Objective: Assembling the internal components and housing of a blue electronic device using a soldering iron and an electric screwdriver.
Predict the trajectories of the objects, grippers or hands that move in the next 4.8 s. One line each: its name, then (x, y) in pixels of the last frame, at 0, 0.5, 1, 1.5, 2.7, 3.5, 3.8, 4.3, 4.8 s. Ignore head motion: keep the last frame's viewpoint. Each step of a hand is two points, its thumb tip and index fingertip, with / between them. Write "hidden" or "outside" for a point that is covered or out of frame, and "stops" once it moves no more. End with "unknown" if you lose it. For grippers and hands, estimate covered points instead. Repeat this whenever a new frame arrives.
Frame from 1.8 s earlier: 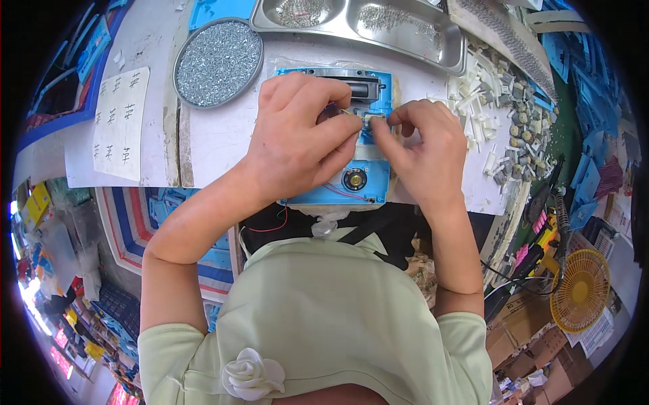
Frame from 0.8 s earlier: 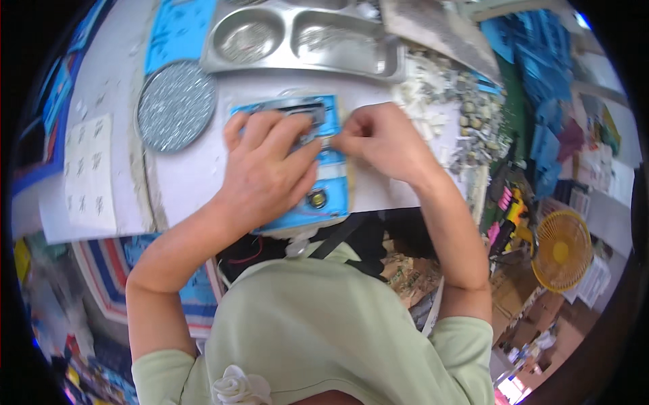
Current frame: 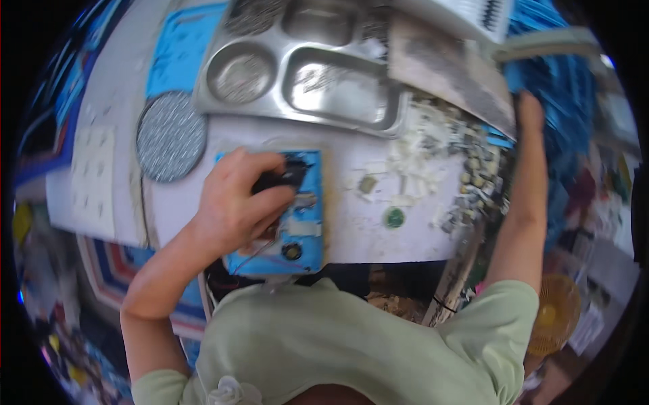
blue plastic back cover: hidden (562, 143) (271, 176) (289, 208) (275, 208) stops
left hand: (278, 200)/(284, 191) (298, 180)/(302, 155) (208, 200)/(265, 151) (269, 217)/(238, 155) (241, 242)/(227, 203) (172, 140)/(168, 138) (228, 177)/(225, 170) (211, 180)/(215, 160) (183, 156)/(184, 139)
right hand: (522, 98)/(523, 97) (571, 172)/(571, 167) (282, 244)/(299, 198) (338, 233)/(362, 192) (320, 237)/(304, 207) (199, 116)/(203, 110) (221, 108)/(224, 101) (330, 152)/(326, 144) (336, 150)/(333, 145)

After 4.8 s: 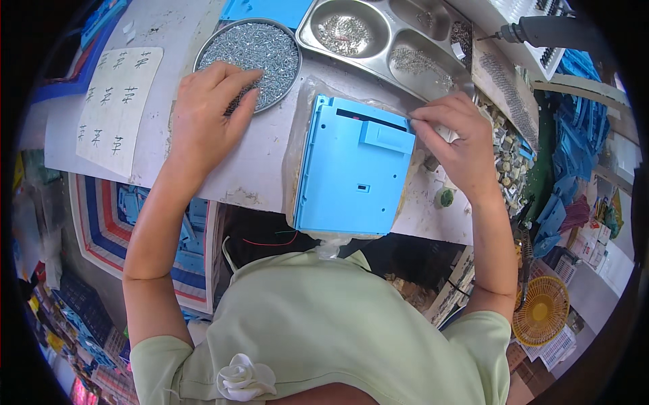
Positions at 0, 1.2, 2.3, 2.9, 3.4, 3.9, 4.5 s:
gray electric screwdriver: (553, 32) (553, 32) hidden (545, 115) (530, 149) (532, 154) (552, 227)
left hand: (249, 93)/(257, 74) (244, 84)/(241, 80) (333, 187)/(341, 174) (233, 92)/(228, 87) (245, 127)/(243, 117) (318, 158)/(321, 137) (390, 175)/(390, 171)
right hand: (420, 125)/(420, 119) (399, 183)/(405, 179) (493, 126)/(507, 117) (567, 116)/(541, 71) (509, 166)/(500, 122) (504, 159)/(496, 120) (568, 298)/(579, 242)

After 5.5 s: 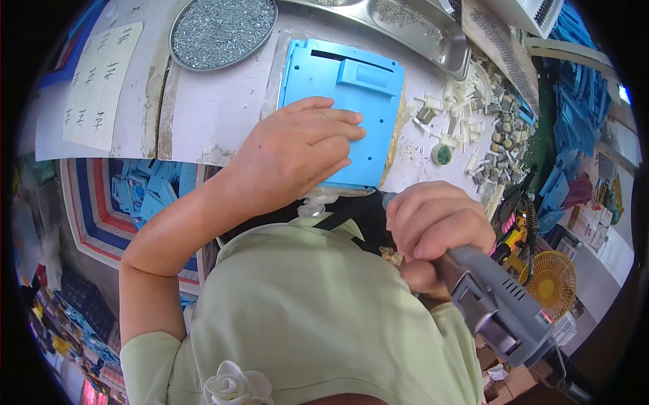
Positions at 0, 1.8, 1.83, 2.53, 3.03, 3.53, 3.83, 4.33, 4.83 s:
gray electric screwdriver: (477, 283) (550, 50) (560, 56) (576, 101) (581, 113) (541, 57) (522, 43) (531, 77) outside
left hand: (343, 160)/(346, 150) (342, 172)/(345, 164) (342, 173)/(347, 163) (382, 66)/(374, 61) (393, 90)/(398, 76) (336, 139)/(343, 130) (338, 148)/(346, 132) (322, 127)/(328, 103) (217, 43)/(211, 36)
right hand: (392, 277)/(428, 249) (523, 50)/(515, 35) (554, 64)/(537, 42) (605, 142)/(583, 105) (624, 184)/(605, 133) (479, 36)/(483, 28) (433, 33)/(455, 21) (608, 262)/(557, 108) outside

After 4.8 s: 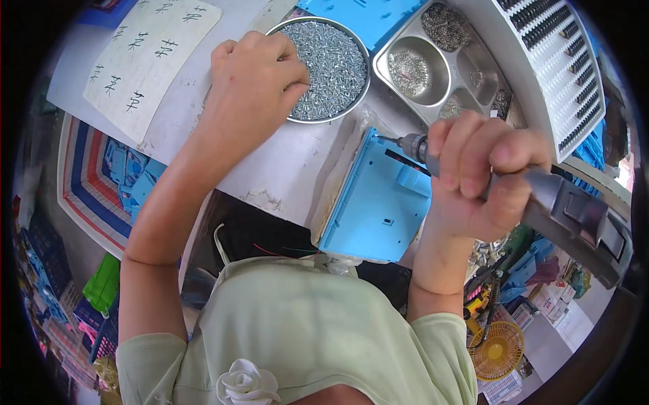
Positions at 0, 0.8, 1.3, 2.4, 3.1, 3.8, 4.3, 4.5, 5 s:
blue device housing with circuit board: hidden hidden hidden hidden hidden hidden hidden (367, 259) (111, 186)
blue plastic back cover: (381, 200) (381, 200) (381, 200) (381, 200) (381, 200) (381, 200) (381, 200) (386, 207) (117, 180)
gray electric screwdriver: (522, 194) (502, 224) (501, 298) (432, 383) (391, 395) (516, 324) (514, 312) (511, 319) (551, 299)
left hand: (299, 83)/(296, 72) (318, 146)/(320, 139) (350, 182)/(358, 176) (328, 179)/(323, 174) (315, 234)/(336, 214) (371, 230)/(398, 221) (367, 226)/(391, 217) (387, 191)/(418, 171) (117, 196)/(117, 201)
right hand: (520, 205)/(500, 156) (426, 213)/(466, 193) (518, 338)/(503, 271) (445, 400)/(462, 334) (370, 383)/(398, 347) (506, 311)/(511, 290) (479, 293)/(487, 277) (479, 303)/(486, 282) (549, 284)/(546, 268)

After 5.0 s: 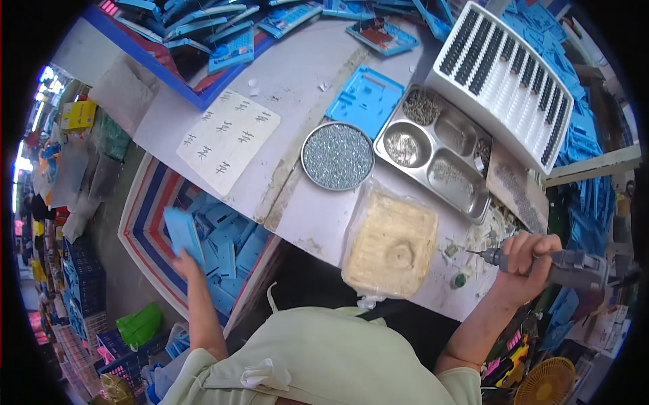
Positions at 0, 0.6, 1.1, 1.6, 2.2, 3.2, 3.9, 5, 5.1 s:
gray electric screwdriver: (548, 265) (553, 234) (546, 114) stops
blue device housing with circuit board: (382, 36) (391, 33) (446, 98) (401, 249) (401, 240) stops
left hand: (182, 246)/(181, 252) (390, 51)/(383, 44) (375, 133)/(370, 122) (348, 285)/(351, 281) (391, 292)/(400, 278) (333, 276)/(330, 274) (341, 295)/(335, 286) (342, 282)/(345, 275) (343, 283)/(346, 276)
right hand: (545, 258)/(539, 249) (533, 211)/(543, 184) (493, 235)/(463, 206) (423, 252)/(438, 231) (395, 308)/(399, 289) (355, 299)/(369, 262) (349, 286)/(360, 275) (540, 105)/(544, 101) (534, 91)/(538, 89)

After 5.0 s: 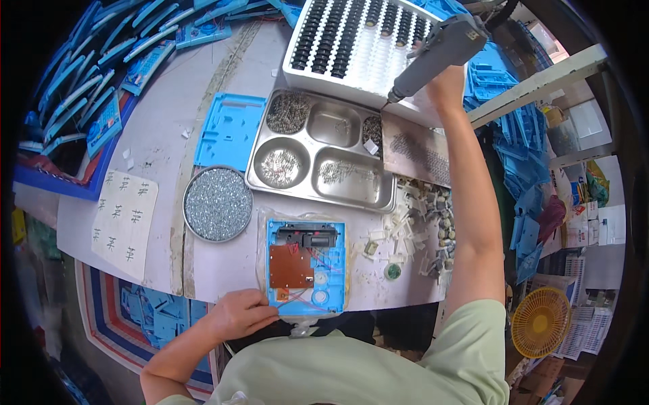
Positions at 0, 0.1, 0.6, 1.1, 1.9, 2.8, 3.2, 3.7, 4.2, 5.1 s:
small round black speaker: hidden hidden (387, 230) (320, 295) stops
white plastic pusher piece: hidden hidden hidden hidden (397, 241) (349, 306) (356, 309) (357, 307) (355, 311) (357, 313)
left hand: (274, 320)/(273, 313) (275, 320)/(274, 313) (276, 316)/(278, 309) (275, 316)/(275, 309) (358, 187)/(352, 179) (312, 305)/(326, 302) (309, 271)/(309, 267) (309, 263)/(303, 261) (308, 269)/(300, 266) (318, 272)/(319, 268)
right hand: (421, 55)/(425, 49) (411, 43)/(415, 38) (399, 233)/(400, 221) (325, 301)/(322, 291) (398, 250)/(402, 237) (354, 314)/(355, 299) (358, 318)/(360, 302) (359, 316)/(361, 300) (357, 319)/(361, 304) (358, 321)/(366, 306)

